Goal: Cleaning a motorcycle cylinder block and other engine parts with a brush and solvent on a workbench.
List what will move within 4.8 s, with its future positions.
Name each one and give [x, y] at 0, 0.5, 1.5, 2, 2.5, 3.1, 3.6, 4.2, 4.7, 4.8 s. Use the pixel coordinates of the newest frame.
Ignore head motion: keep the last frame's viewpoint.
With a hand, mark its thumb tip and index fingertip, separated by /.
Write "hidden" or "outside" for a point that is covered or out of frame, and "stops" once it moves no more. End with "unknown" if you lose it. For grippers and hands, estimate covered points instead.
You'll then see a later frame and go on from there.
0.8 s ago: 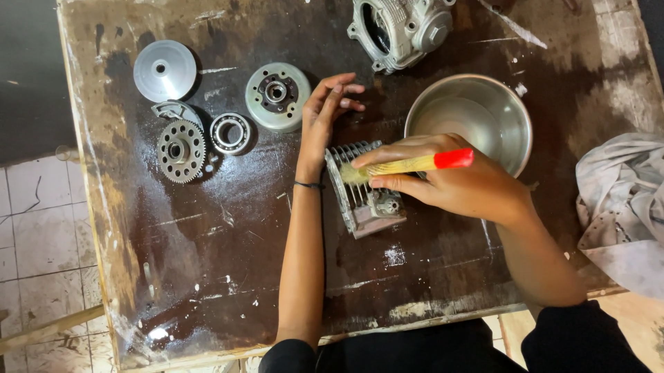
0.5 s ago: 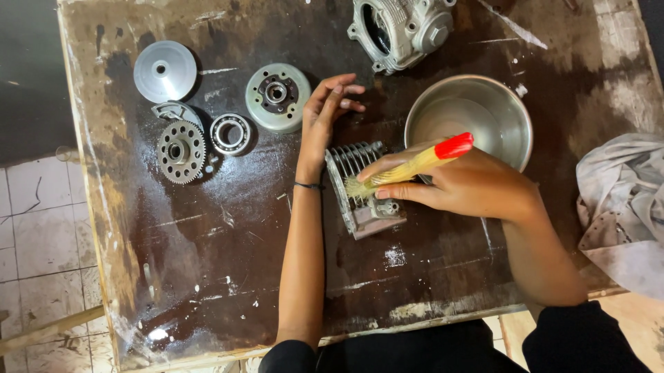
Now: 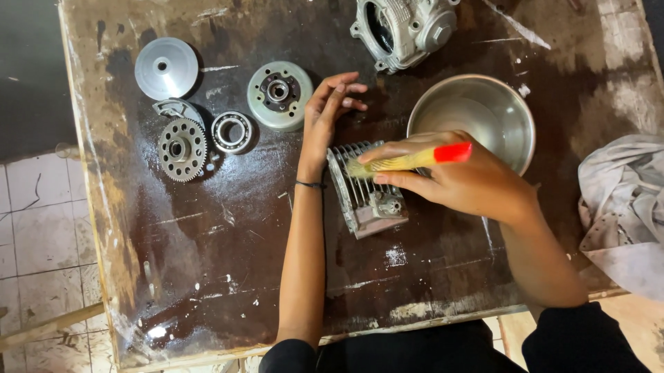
yellow paintbrush with red handle tip: [405, 162] [398, 170] [406, 171] [406, 173] [404, 182] [407, 197] [409, 203] [364, 229] [332, 215] [335, 212]
right hand: [381, 184]/[365, 166] [378, 185]/[364, 169] [385, 202]/[364, 184] [382, 201]/[363, 182] [382, 204]/[365, 186] [389, 209]/[368, 191] [387, 219]/[363, 199] [371, 217]/[330, 207] [339, 226]/[314, 199] [341, 223]/[314, 194]

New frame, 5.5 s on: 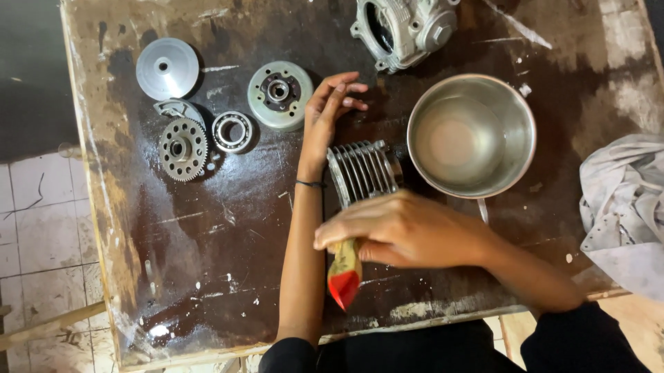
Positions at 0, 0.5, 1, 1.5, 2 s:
yellow paintbrush with red handle tip: [345, 261] [378, 220] [381, 212] [395, 181] [472, 183]
left hand: [339, 85]/[352, 75] [341, 86]/[355, 76] [340, 85]/[353, 75] [341, 85]/[355, 75] [361, 112]/[379, 104]
right hand: [343, 252]/[321, 243] [362, 213]/[340, 204] [368, 211]/[340, 198] [379, 191]/[357, 172] [415, 199]/[393, 174]

